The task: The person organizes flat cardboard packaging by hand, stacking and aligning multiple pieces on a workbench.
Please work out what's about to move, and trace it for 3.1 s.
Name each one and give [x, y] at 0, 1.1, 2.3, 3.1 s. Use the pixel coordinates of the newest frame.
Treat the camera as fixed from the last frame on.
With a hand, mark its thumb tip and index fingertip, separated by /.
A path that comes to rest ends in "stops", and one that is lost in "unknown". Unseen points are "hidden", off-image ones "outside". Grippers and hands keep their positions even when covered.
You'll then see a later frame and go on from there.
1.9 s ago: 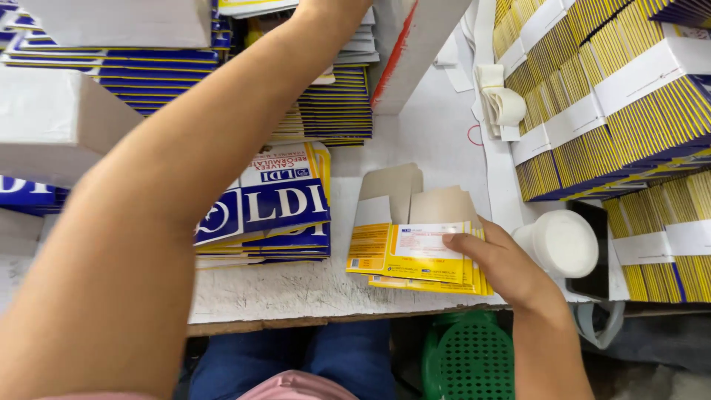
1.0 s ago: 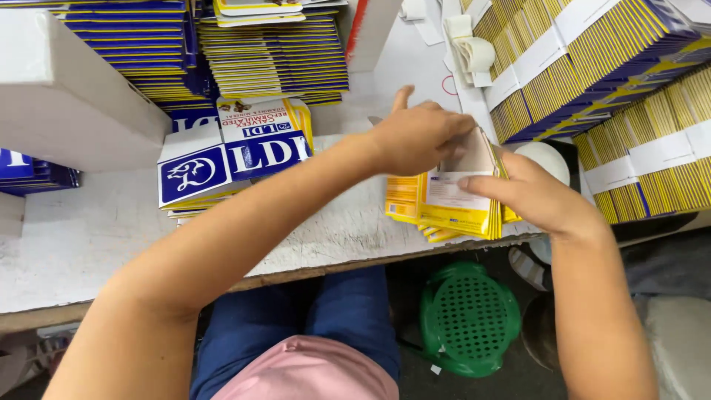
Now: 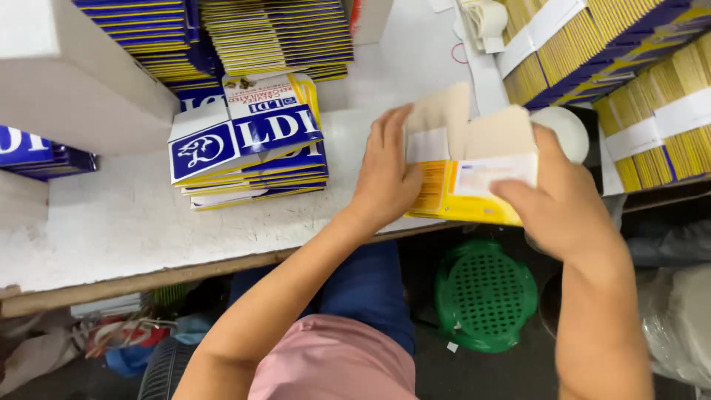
bunch of flat yellow and blue cartons: [469, 167] [441, 180] [462, 172] [493, 148]
left hand: [428, 171]/[406, 120] [451, 170]/[442, 146] [467, 182]/[460, 117] [325, 109]/[320, 51]
right hand: [494, 183]/[512, 130] [462, 143]/[440, 140] [477, 144]/[449, 140] [527, 150]/[515, 117]

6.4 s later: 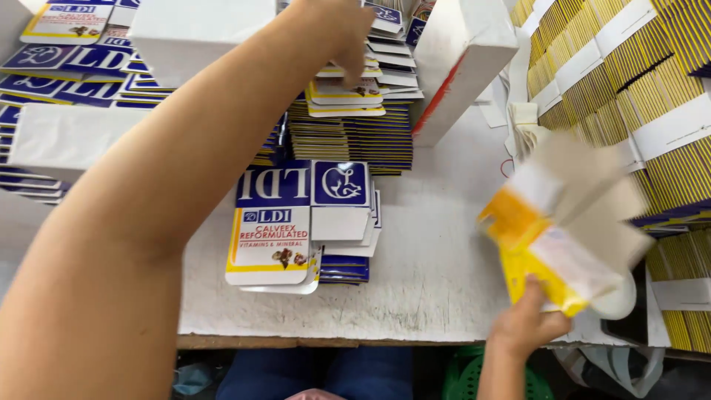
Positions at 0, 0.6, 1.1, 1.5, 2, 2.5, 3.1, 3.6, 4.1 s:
bunch of flat yellow and blue cartons: [561, 228] [501, 229] [510, 250] [526, 287] [509, 301] [495, 297] [482, 305] [455, 296] [477, 309]
left hand: [339, 81]/[355, 30] [332, 45]/[334, 24] unknown
right hand: [532, 277]/[552, 266] [498, 279]/[505, 264] [548, 275]/[578, 258] [618, 309]/[619, 280] [582, 385]/[578, 309] [478, 356]/[508, 316] [537, 317]/[517, 282] [520, 291]/[512, 280] [541, 324]/[538, 261]

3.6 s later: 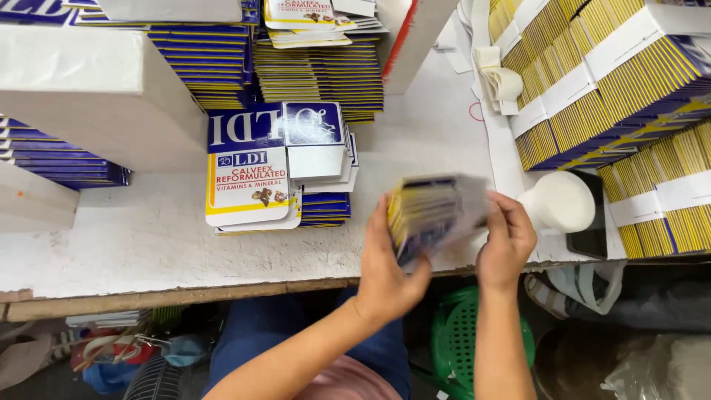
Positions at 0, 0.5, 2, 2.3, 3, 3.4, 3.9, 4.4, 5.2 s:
bunch of flat yellow and blue cartons: [435, 217] [456, 222] [466, 202] [508, 172] [475, 209] [488, 211] [463, 218] [455, 242] [484, 212]
left hand: [420, 254]/[380, 199] [425, 249]/[414, 220] unknown
right hand: [495, 210]/[488, 203] [512, 219]/[509, 170] [504, 215]/[519, 159] [564, 182]/[589, 115] [486, 200]/[497, 146] [507, 203]/[512, 172] [442, 260]/[482, 231] [437, 276]/[485, 255] [442, 230]/[567, 253]

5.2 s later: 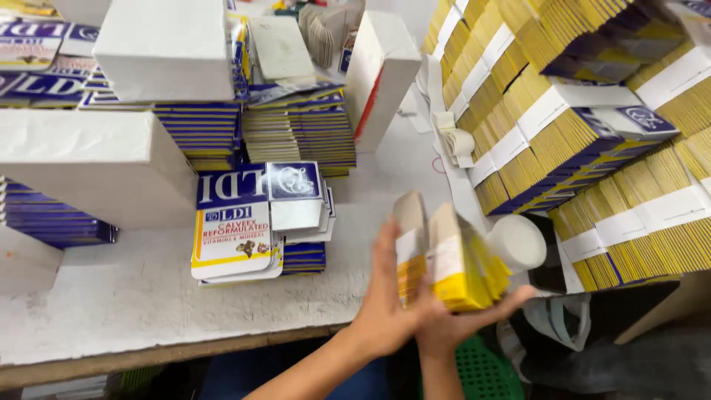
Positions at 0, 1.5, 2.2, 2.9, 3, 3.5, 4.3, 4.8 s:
bunch of flat yellow and blue cartons: [447, 256] [423, 253] [422, 255] [417, 249] [415, 250] [419, 250] [419, 253] [426, 251]
left hand: [427, 278]/[371, 221] [400, 240]/[397, 192] [400, 239]/[416, 219] [403, 245]/[393, 175] [404, 245]/[398, 177] [429, 259]/[417, 225] [435, 254]/[421, 217] [446, 251]/[427, 225]
right hand: [415, 273]/[518, 287] [441, 232]/[436, 210] [432, 233]/[426, 215] [434, 230]/[426, 215] [432, 230]/[430, 210] [431, 227]/[424, 209] [434, 223]/[423, 209] [438, 225]/[427, 212]

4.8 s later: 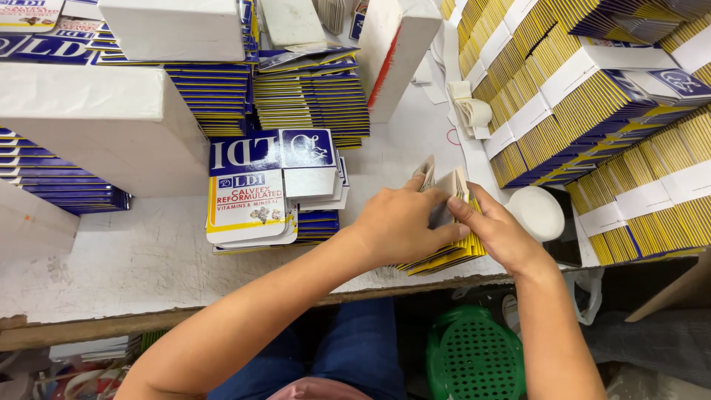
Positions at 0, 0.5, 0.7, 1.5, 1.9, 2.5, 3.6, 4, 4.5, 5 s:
bunch of flat yellow and blue cartons: [442, 228] [440, 230] [451, 235] [431, 227] [433, 232] [436, 237] [443, 236] [450, 236] [459, 229] [362, 320]
left hand: [465, 228]/[444, 201] [437, 221]/[435, 194] [326, 198]/[346, 148] [314, 252]/[290, 188] [379, 255]/[341, 185] [456, 229]/[428, 199] [469, 236]/[443, 207] [454, 222]/[454, 187] [458, 238]/[455, 169] [294, 314]/[309, 237]
right hand: [455, 201]/[443, 189] [460, 208]/[461, 185] [465, 208]/[453, 195] [461, 210]/[450, 189] [461, 214]/[446, 196] [459, 205]/[438, 199] [470, 204]/[444, 201] [469, 206]/[449, 195] [467, 213]/[447, 202] [419, 246]/[415, 207]

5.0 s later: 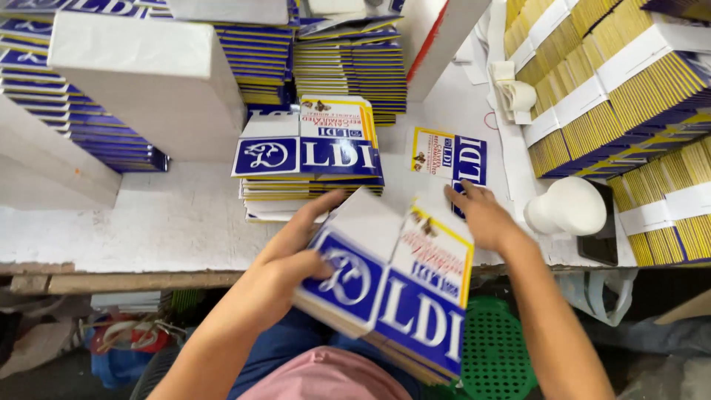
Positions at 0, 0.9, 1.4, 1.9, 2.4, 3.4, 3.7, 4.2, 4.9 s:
bunch of flat yellow and blue cartons: [389, 283] [343, 227] [316, 155] [311, 173] [328, 219] [273, 228] [247, 215] [208, 220] [258, 213]
stack of flat LDI cartons: [309, 156] [309, 156] [309, 156] [309, 156] [293, 191] [182, 165] [84, 141] outside [103, 149]
left hand: [323, 269]/[342, 196] [320, 303]/[289, 269] [265, 142]/[236, 93] [261, 157]/[268, 162] [284, 225]/[273, 204] [211, 254]/[141, 193] [227, 248]/[143, 209] [232, 244]/[174, 213] [226, 249]/[143, 196]
right hand: [446, 225]/[446, 184] [413, 269]/[412, 263] [442, 180]/[449, 102] [360, 155]/[377, 143] [378, 198]/[377, 174] [312, 228]/[305, 204] [279, 181]/[317, 70] [208, 233]/[206, 120] [292, 241]/[300, 188]

